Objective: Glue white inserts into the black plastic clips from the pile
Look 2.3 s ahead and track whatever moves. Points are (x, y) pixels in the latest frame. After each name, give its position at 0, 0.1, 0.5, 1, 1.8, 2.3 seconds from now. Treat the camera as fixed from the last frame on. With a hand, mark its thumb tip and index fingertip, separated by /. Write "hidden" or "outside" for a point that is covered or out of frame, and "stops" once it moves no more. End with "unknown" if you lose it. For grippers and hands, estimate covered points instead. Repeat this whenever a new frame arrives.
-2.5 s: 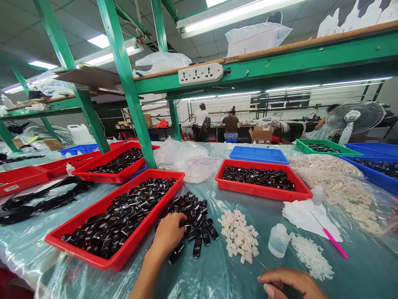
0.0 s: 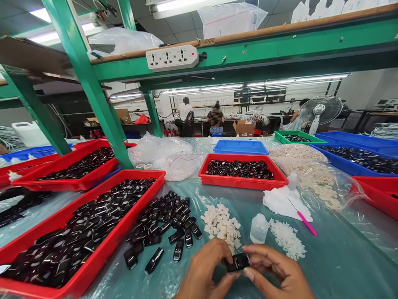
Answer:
black plastic clip: (238, 262) (238, 263) (235, 262) (224, 257) (233, 270) (232, 262)
translucent glue bottle: (259, 229) (259, 229) (259, 229) (259, 229) (265, 235) (272, 243)
left hand: (234, 270)/(233, 271) (234, 268)/(232, 270) (240, 274)/(236, 253) (236, 262)/(225, 262) (245, 293)/(238, 272) (237, 275)/(235, 260)

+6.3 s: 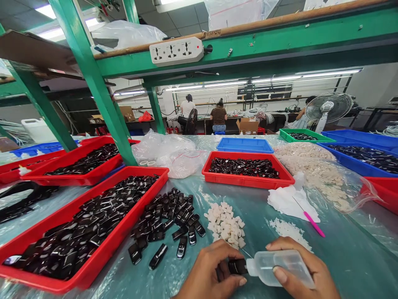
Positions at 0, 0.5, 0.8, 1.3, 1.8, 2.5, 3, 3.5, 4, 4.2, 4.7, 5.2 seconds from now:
black plastic clip: (238, 267) (236, 270) (236, 268) (235, 267) (236, 266) (222, 241) (226, 245) (229, 248) (238, 258) stops
translucent glue bottle: hidden hidden hidden (282, 252) (282, 229) (265, 226) stops
left hand: (245, 282)/(246, 264) (247, 287)/(244, 274) (244, 281)/(243, 270) (238, 276)/(240, 267) (242, 278)/(240, 267) (223, 226)/(229, 238) (223, 226)/(234, 245) (223, 228)/(236, 248) (249, 265)/(246, 263) (254, 267)/(254, 275) (250, 265)/(247, 291) (248, 264)/(249, 291)

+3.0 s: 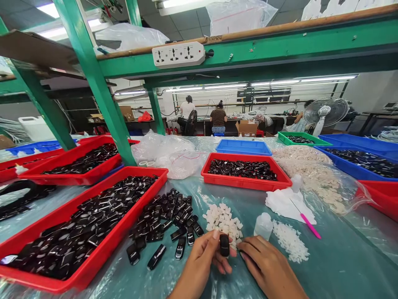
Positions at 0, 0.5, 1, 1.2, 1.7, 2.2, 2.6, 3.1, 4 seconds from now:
black plastic clip: (225, 245) (227, 248) (236, 259) (238, 261) (238, 261) (236, 260) (236, 257) (238, 260) (238, 264)
left hand: (222, 227)/(232, 246) (221, 229)/(235, 249) (247, 265)/(244, 264) (251, 267)/(251, 276) (248, 265)/(244, 291) (246, 264)/(247, 291) (246, 261)/(249, 270) (248, 264)/(248, 273) (246, 269)/(247, 271)
right hand: (248, 250)/(236, 249) (247, 249)/(238, 253) (248, 248)/(243, 238) (245, 257)/(238, 251) (247, 267)/(236, 250) (249, 267)/(236, 254) (279, 237)/(280, 245) (288, 242)/(283, 250) (288, 240)/(276, 236)

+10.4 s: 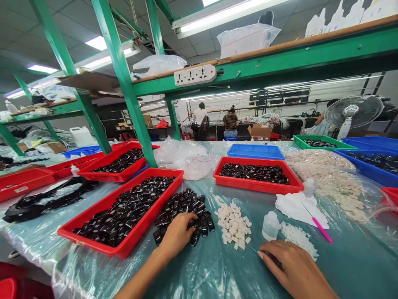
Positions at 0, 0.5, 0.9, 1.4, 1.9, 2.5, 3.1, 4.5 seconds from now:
black plastic clip: (192, 223) (241, 235) (254, 235) (256, 239) (256, 240) (246, 241) (246, 243) (234, 220)
left hand: (192, 227)/(198, 218) (244, 244)/(247, 229) (258, 247)/(260, 229) (258, 236)/(269, 248) (254, 238)/(258, 231) (242, 220)/(251, 229) (243, 220)/(251, 230) (241, 228)/(234, 216)
right hand: (263, 252)/(258, 255) (260, 250)/(252, 242) (266, 242)/(263, 232) (264, 243)/(255, 226) (262, 246)/(253, 229) (255, 254)/(250, 243) (253, 258)/(250, 247) (259, 241)/(252, 228)

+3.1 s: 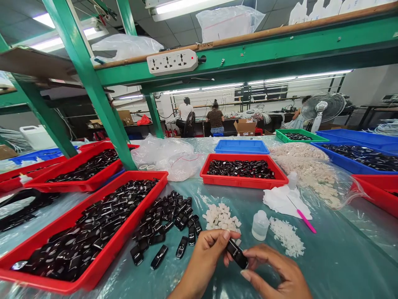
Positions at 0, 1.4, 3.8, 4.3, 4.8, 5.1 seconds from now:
black plastic clip: (237, 253) (223, 227) hidden hidden hidden hidden
black plastic clip: hidden hidden hidden hidden (229, 249) (243, 252)
left hand: (232, 229)/(241, 236) (231, 236)/(223, 222) (167, 234)/(170, 222) (166, 228)/(173, 221) (229, 255)/(231, 243) (249, 261)/(247, 246)
right hand: (245, 268)/(242, 257) (250, 249)/(242, 234) unknown

